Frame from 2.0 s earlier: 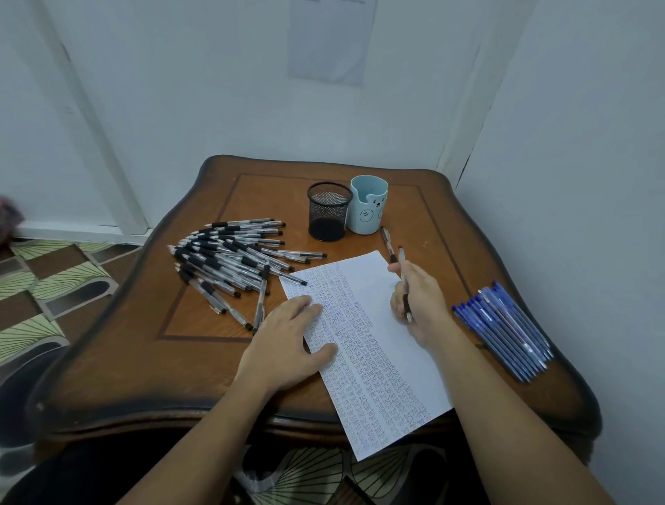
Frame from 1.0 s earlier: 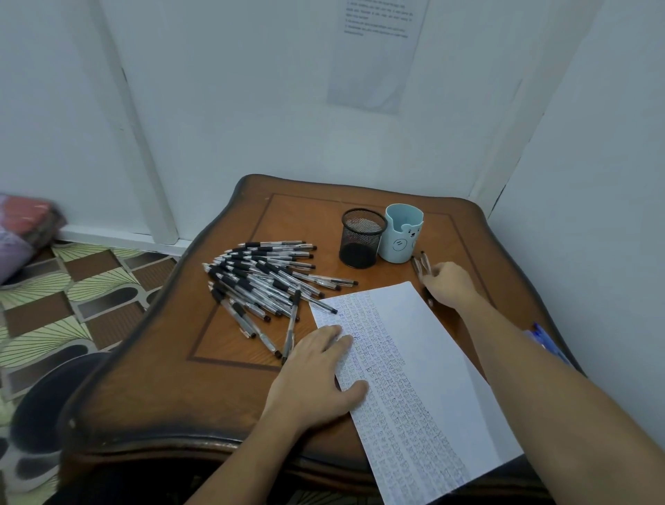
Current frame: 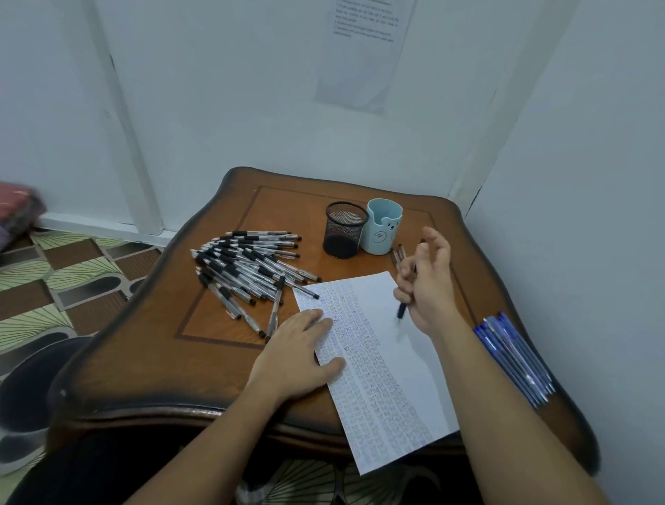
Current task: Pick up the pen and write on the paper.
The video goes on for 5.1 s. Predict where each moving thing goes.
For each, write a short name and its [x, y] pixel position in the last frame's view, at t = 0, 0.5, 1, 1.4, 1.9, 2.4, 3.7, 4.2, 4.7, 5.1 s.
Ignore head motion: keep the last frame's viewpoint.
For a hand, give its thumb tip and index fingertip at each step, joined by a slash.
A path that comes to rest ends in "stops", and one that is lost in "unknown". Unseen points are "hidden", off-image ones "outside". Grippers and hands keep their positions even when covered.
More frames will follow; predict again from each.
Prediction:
clear pen with black grip: [406, 295] [425, 296] [427, 321] [419, 321] [421, 321] [420, 321] [437, 317] [420, 315] [421, 299] [410, 261]
right hand: [421, 244]/[415, 237] [436, 271]/[404, 289] [377, 320]/[395, 331] [382, 326]/[399, 338] [382, 327]/[405, 339] [382, 328]/[407, 340] [399, 310]/[410, 327] [419, 295]/[405, 294] [418, 295]/[410, 291] [408, 259]/[409, 264]

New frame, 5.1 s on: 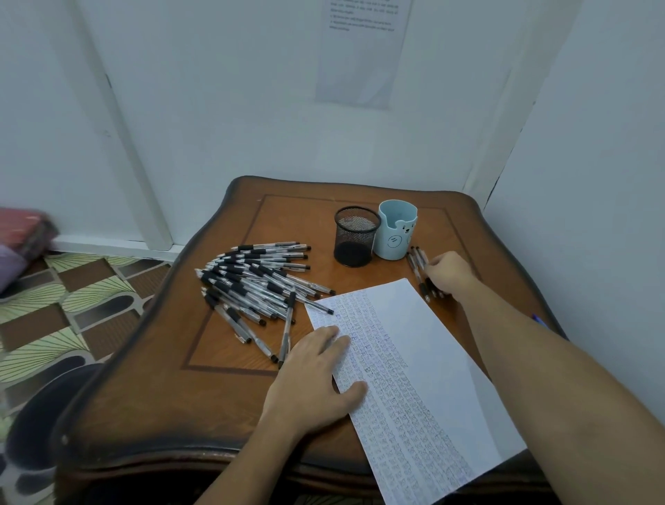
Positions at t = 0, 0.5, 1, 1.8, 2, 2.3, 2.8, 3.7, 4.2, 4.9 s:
clear pen with black grip: [312, 285] [312, 285] [332, 272] [459, 296] [461, 318] [468, 304] [458, 343] [452, 342] [454, 342] [459, 340]
right hand: [427, 264]/[428, 268] [361, 283]/[354, 283] [356, 266]/[353, 270] [465, 257]/[455, 246] [452, 263]/[454, 262] [469, 269]/[430, 277] [408, 326]/[413, 337] [409, 350]/[438, 359] stops

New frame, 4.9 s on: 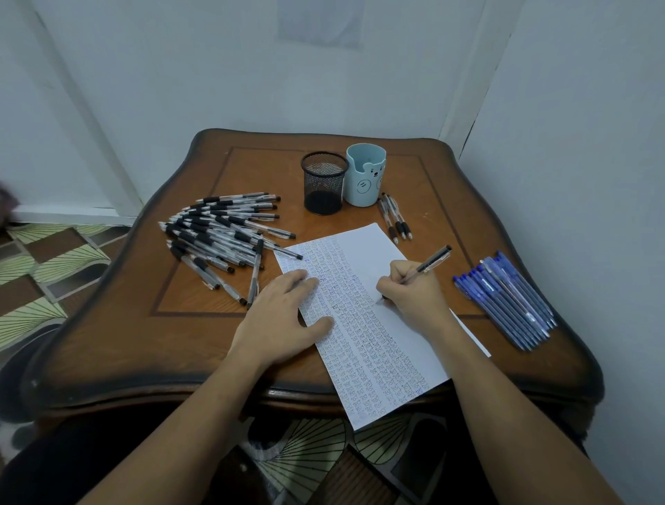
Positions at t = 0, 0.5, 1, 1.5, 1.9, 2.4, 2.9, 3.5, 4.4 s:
clear pen with black grip: [419, 271] [415, 271] [415, 267] [414, 238] [404, 211] [409, 217] stops
clear pen with black grip: [279, 248] [279, 248] [279, 248] [279, 248] [279, 248] [279, 248] [294, 237] [425, 257] [418, 275]
left hand: [331, 317]/[317, 274] [331, 316]/[317, 273] [331, 317]/[316, 273] [330, 315]/[317, 270] [329, 312]/[316, 267] [331, 313]/[314, 268] [329, 316]/[307, 271] [341, 344]/[308, 272] [336, 344]/[310, 284]
right hand: [379, 285]/[405, 290] [378, 284]/[403, 289] [420, 237]/[391, 245] [404, 232]/[394, 236] [399, 211]/[404, 219] [329, 238]/[324, 237] [319, 229]/[320, 227] [417, 209]/[410, 220] [379, 285]/[400, 293]

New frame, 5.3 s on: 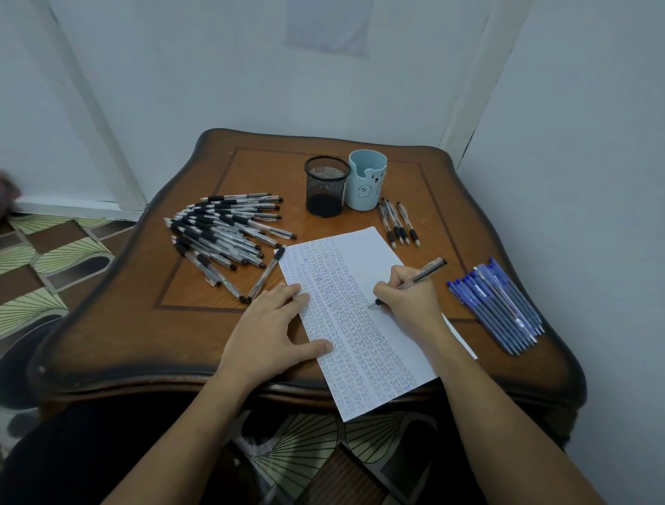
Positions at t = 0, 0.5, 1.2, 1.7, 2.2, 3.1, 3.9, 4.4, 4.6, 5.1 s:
clear pen with black grip: [412, 281] [412, 281] [413, 280] [415, 280] [436, 277] [418, 243] [410, 224] stops
clear pen with black grip: [273, 229] [273, 229] [273, 229] [273, 229] [273, 229] [273, 229] [273, 229] [285, 218] [370, 225] [411, 265]
right hand: [377, 289]/[396, 296] [377, 289]/[395, 295] [380, 289]/[394, 295] [381, 289]/[398, 295] [405, 264]/[411, 276] [413, 228]/[402, 236] [317, 229]/[312, 225] [307, 214]/[308, 211] [381, 186]/[375, 185] [422, 234]/[400, 239]

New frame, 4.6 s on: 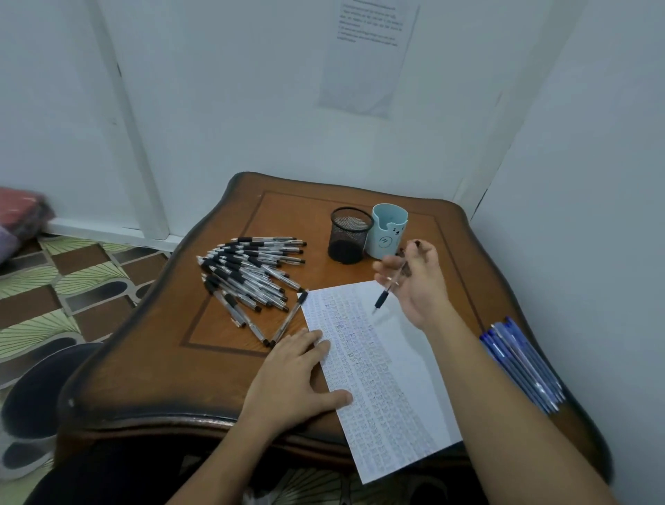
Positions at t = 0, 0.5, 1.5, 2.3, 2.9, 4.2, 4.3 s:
clear pen with black grip: [395, 279] [436, 324] [446, 345] [440, 343] [440, 342] [399, 334] [395, 334]
right hand: [407, 244]/[401, 242] [446, 292]/[425, 296] [393, 338]/[415, 358] [396, 342]/[414, 359] [397, 340]/[416, 359] [392, 335]/[387, 313] [388, 335]/[384, 309]

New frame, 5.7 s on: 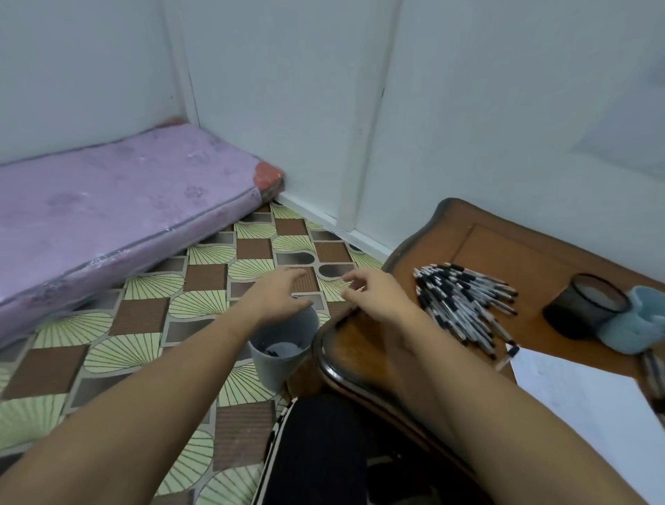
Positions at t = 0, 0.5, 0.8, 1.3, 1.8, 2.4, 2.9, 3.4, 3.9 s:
clear pen with black grip: [506, 359] [506, 359] [501, 374] [591, 375] outside outside outside outside outside
left hand: [314, 298]/[307, 266] [451, 350]/[448, 311] [478, 397]/[474, 349] [503, 419]/[505, 377] [594, 484]/[570, 418] outside/[557, 408] outside/[562, 416] outside/[565, 420] outside/[565, 422]
right hand: [341, 289]/[341, 275] [511, 364]/[484, 346] [501, 384]/[489, 374] [596, 378]/[581, 344] outside outside [620, 453]/outside [622, 462]/outside [620, 463]/outside

